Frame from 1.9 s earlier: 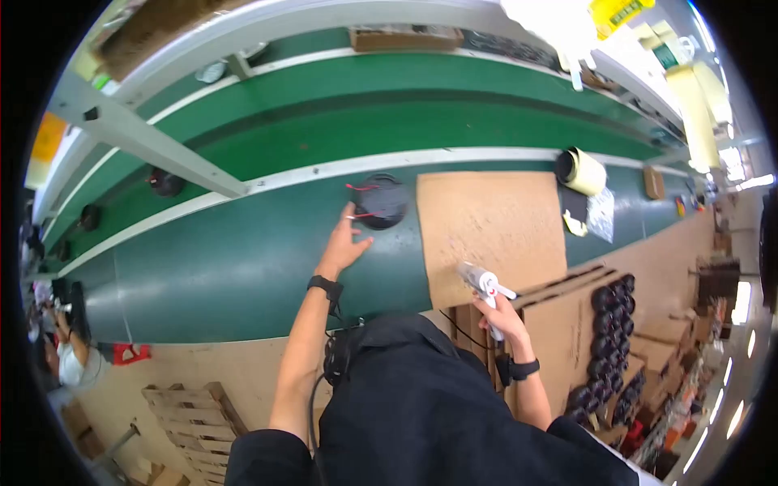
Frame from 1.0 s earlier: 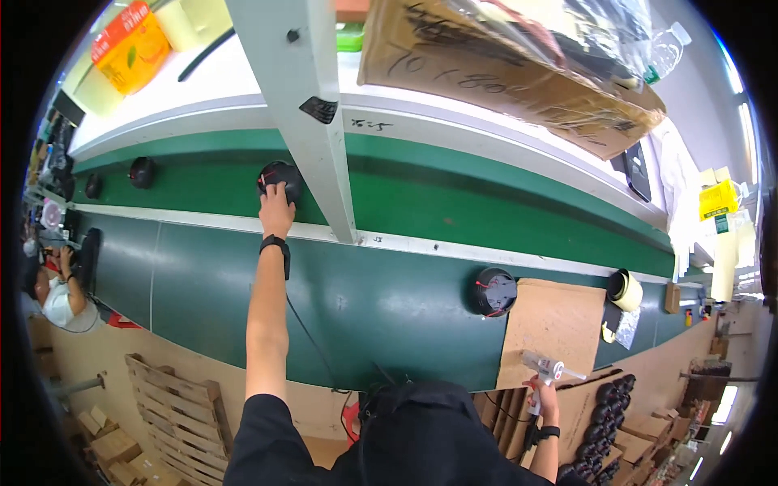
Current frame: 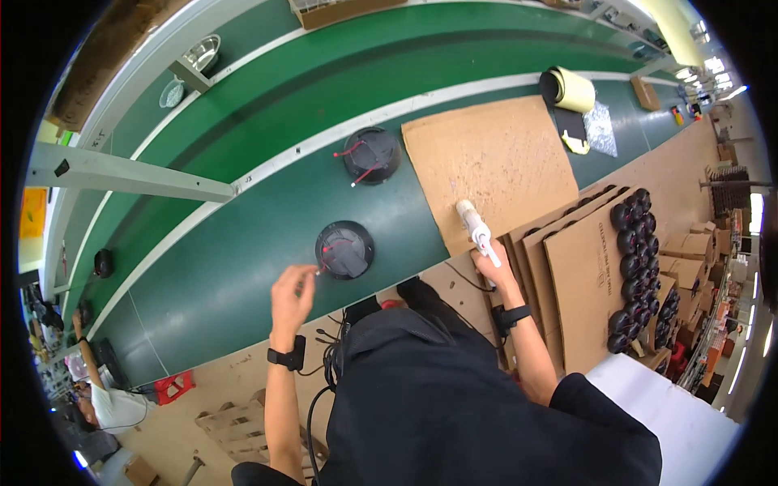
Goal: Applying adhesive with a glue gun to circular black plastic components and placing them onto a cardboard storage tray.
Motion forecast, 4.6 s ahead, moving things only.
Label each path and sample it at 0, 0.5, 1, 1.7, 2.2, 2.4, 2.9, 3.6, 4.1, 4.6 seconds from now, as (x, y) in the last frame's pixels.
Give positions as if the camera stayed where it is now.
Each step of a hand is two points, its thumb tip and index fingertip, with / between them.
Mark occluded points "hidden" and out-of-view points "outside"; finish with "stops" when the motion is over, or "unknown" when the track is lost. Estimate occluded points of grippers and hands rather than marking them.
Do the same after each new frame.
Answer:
white hot glue gun: (477, 227) (449, 266) (390, 305) (386, 304) (389, 304) (386, 302) (393, 303) (394, 310) stops
round black component with red wires: (344, 249) (349, 256) (358, 267) stops
left hand: (312, 278)/(314, 270) (339, 262)/(332, 261) (359, 241)/(357, 238) (350, 244)/(350, 241) (340, 270)/(345, 263) (341, 273)/(345, 266) (358, 293)/(335, 305) (356, 255)/(352, 267) (342, 258)/(335, 271) (330, 271)/(326, 285)
right hand: (476, 253)/(474, 243) (450, 285)/(449, 275) (413, 322)/(406, 304) (410, 322)/(406, 304) (412, 322)/(408, 305) (410, 321)/(408, 304) (401, 326)/(406, 305) (412, 326)/(410, 306) stops

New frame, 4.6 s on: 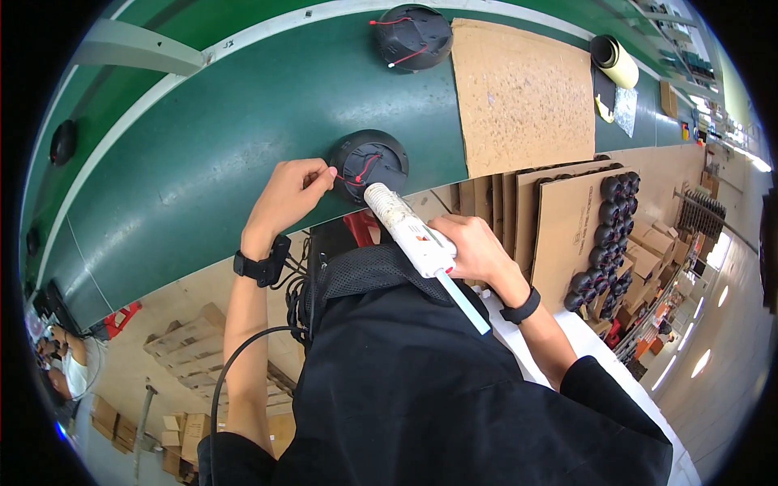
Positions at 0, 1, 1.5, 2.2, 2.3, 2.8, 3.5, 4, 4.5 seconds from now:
white hot glue gun: (413, 233) (511, 143) (526, 112) stops
round black component with red wires: (412, 38) (412, 38) (412, 38) (407, 42) (426, 44) (621, 253) (590, 272) (588, 274) (592, 264)
round black component with red wires: (370, 165) (367, 163) (281, 153) (293, 139) (301, 138) (479, 171) (579, 228) (586, 241) (586, 241)
left hand: (334, 170)/(322, 189) (360, 205)/(343, 131) (307, 181)/(242, 153) (295, 171)/(252, 115) (311, 170)/(267, 113) (440, 197)/(459, 128) (567, 235)/(585, 213) (551, 241)/(565, 240) (490, 238)/(488, 232)
right hand: (431, 260)/(431, 234) (511, 170)/(516, 149) (453, 106)/(482, 59) (384, 80)/(405, 11) (388, 81)/(425, 16) (577, 243)/(610, 230) (570, 256)/(574, 277) (566, 261)/(563, 266) (507, 250)/(516, 242)

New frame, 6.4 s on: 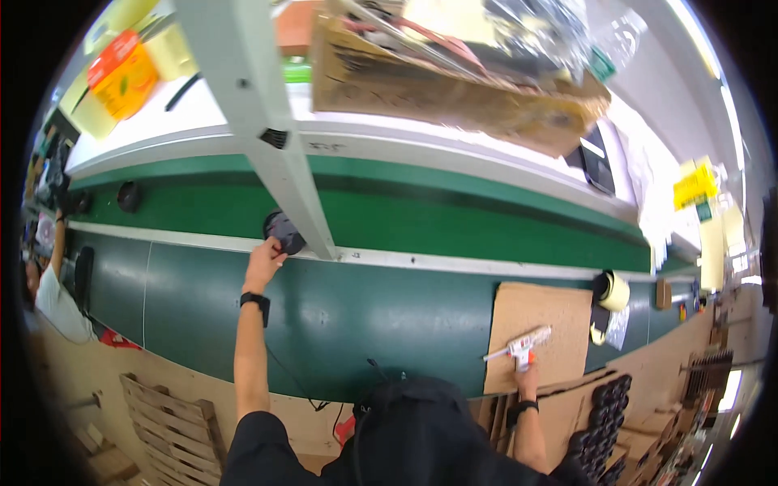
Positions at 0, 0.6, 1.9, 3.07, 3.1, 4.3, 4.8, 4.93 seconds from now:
white hot glue gun: (524, 346) (525, 340) (449, 409) (426, 410) (426, 410) (436, 405) (428, 409) (426, 406)
round black component with red wires: (284, 232) (379, 351) (395, 376) (396, 377) (396, 377) (402, 364) stops
left hand: (285, 257)/(276, 250) (353, 362)/(358, 357) (394, 350)/(391, 345) (387, 360)/(390, 353) (386, 362)/(389, 356) (376, 357)/(367, 353) (392, 357)/(382, 359) (397, 351)/(387, 354)
right hand: (517, 371)/(527, 361) (513, 356)/(527, 346) (449, 424)/(453, 411) (436, 415)/(439, 404) stops

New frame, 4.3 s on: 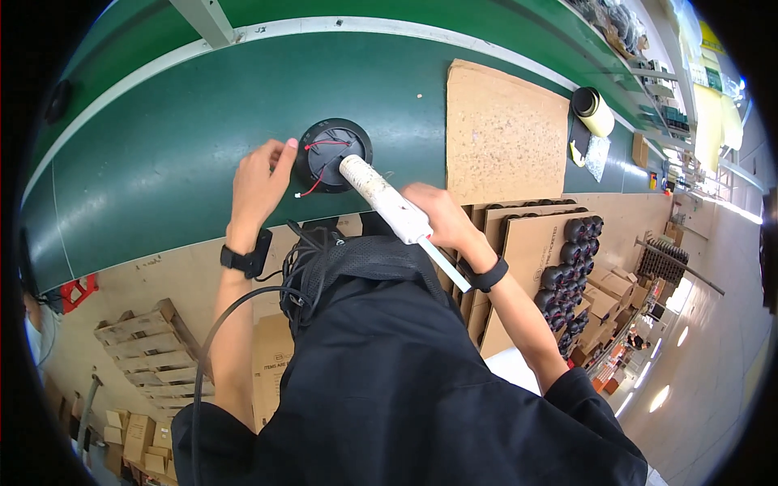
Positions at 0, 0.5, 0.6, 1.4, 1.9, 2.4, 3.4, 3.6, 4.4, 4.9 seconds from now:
white hot glue gun: (389, 202) (380, 210) (375, 206) (379, 206) (380, 201) (425, 176) (481, 125) stops
round black component with red wires: (336, 154) (338, 154) (337, 154) (336, 155) (337, 156) (337, 156) (320, 155) (310, 153) (560, 246) (550, 252)
left hand: (295, 146)/(286, 149) (318, 139)/(305, 149) (325, 130)/(312, 141) (294, 175)/(282, 185) (287, 165)/(282, 179) (290, 180)/(291, 162) (260, 164)/(262, 160) (256, 159)/(257, 160) (274, 204)/(258, 213) (312, 230)/(298, 216)
right hand: (400, 228)/(405, 204) (399, 227)/(404, 206) (395, 226)/(402, 204) (398, 225)/(404, 202) (398, 228)/(400, 203) (431, 213)/(419, 198) (327, 199)/(313, 119) (310, 200)/(287, 125) (542, 250)/(564, 242) (535, 245)/(554, 257)

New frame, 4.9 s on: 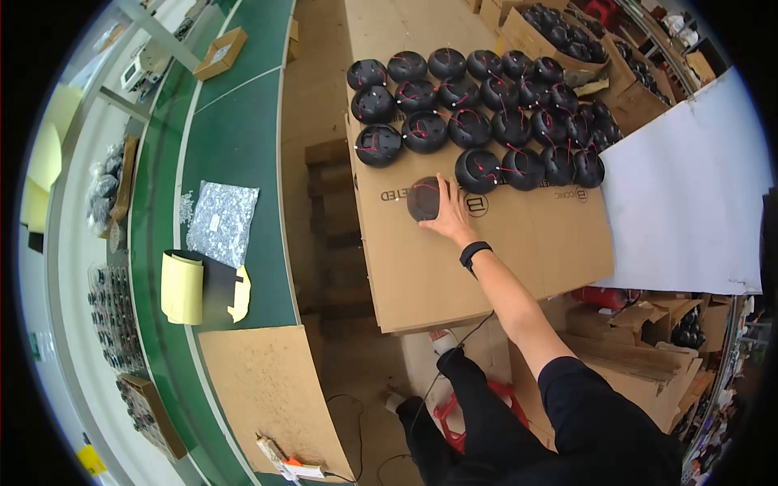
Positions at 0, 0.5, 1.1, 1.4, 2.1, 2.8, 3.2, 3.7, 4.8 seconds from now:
white hot glue gun: (284, 462) (284, 462) (284, 462) (284, 462) (284, 462) (284, 462) (284, 462) (287, 455) (274, 479)
round black component with red wires: (427, 199) (428, 196) (427, 177) (433, 175) stops
left hand: outside outside outside outside (398, 469)/(396, 471) (419, 483)/(419, 478) outside outside outside
right hand: (421, 227)/(439, 176) (412, 219)/(415, 228) (407, 193)/(401, 204) (407, 182)/(403, 197) (411, 209)/(411, 215) (458, 324)/(466, 343) (339, 392)/(336, 387) (337, 413)/(322, 398) (311, 439)/(294, 422)

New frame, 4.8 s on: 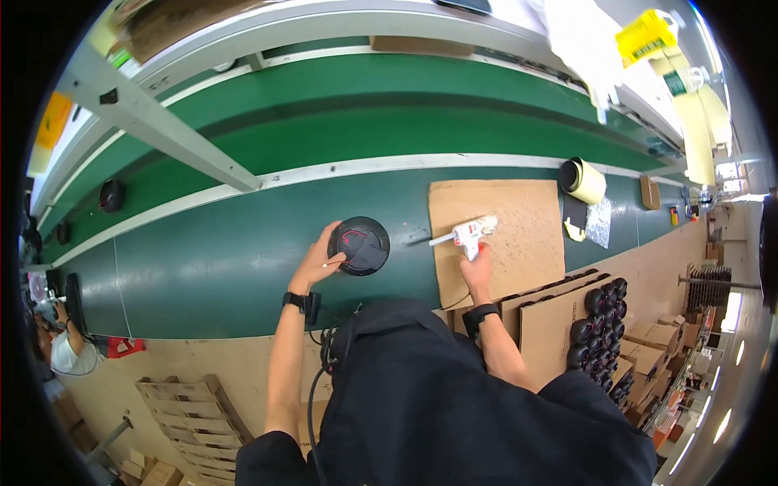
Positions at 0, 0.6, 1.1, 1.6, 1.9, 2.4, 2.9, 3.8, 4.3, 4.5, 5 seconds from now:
white hot glue gun: (472, 233) (481, 270) (459, 306) (431, 308) (427, 307) (431, 306) (438, 303) (409, 308) (412, 309) (411, 307) (413, 297)
round black component with red wires: (359, 245) (404, 282) (403, 283) (398, 284) stops
left hand: (343, 255)/(338, 221) (377, 271)/(369, 271) (391, 258)/(387, 257) (400, 258)/(395, 258) (400, 259)/(395, 258) (376, 287)/(373, 285) (377, 283)/(365, 285) (396, 275)/(391, 274) (376, 297)/(373, 294) (370, 310)/(367, 308) (365, 315)/(363, 273)
right hand: (465, 259)/(482, 245) (462, 291)/(463, 286) (440, 339)/(444, 325) (418, 339)/(426, 326) (415, 339)/(426, 329) (417, 340)/(429, 330) (426, 342)/(434, 331) (429, 349)/(440, 337) (431, 349)/(440, 338) (431, 347)/(441, 337) (437, 336)/(441, 327)

